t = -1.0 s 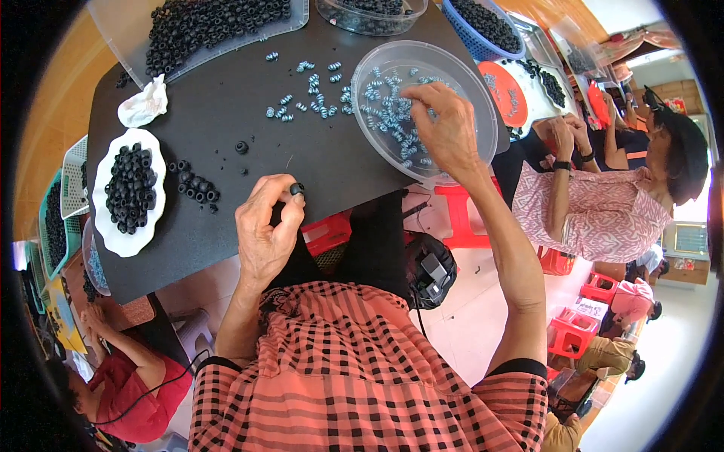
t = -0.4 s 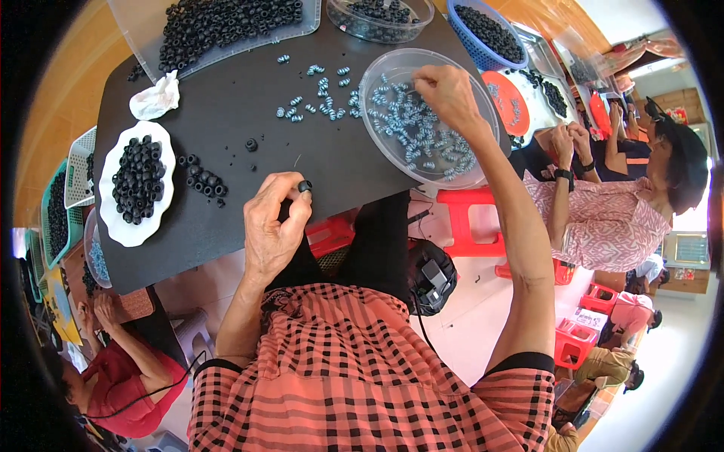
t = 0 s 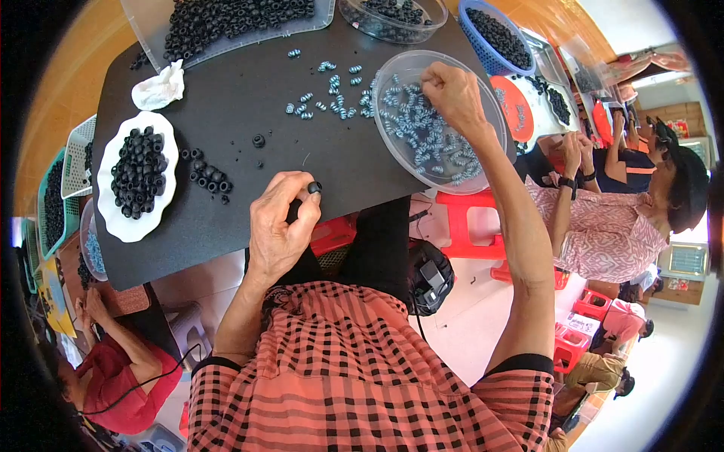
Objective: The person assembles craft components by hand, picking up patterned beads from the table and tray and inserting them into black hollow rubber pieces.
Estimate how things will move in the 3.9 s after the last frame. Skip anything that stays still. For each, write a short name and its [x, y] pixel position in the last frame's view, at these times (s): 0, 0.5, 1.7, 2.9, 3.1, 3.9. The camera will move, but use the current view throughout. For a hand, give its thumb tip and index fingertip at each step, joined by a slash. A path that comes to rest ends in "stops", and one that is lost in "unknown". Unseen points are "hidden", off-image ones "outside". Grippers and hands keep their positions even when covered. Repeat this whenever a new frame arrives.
black hollow rubber piece: [315, 188] [314, 188] [313, 186] [316, 196] [314, 198] [305, 224]
left hand: [311, 199]/[310, 184] [311, 200]/[311, 184] [311, 197]/[309, 182] [304, 208]/[323, 203] [305, 209]/[321, 206] [299, 229]/[307, 239]
right hand: [431, 82]/[427, 76] [431, 85]/[426, 72] [434, 81]/[432, 68] [325, 193]/[319, 187] [319, 209]/[312, 194] [303, 236]/[291, 217]

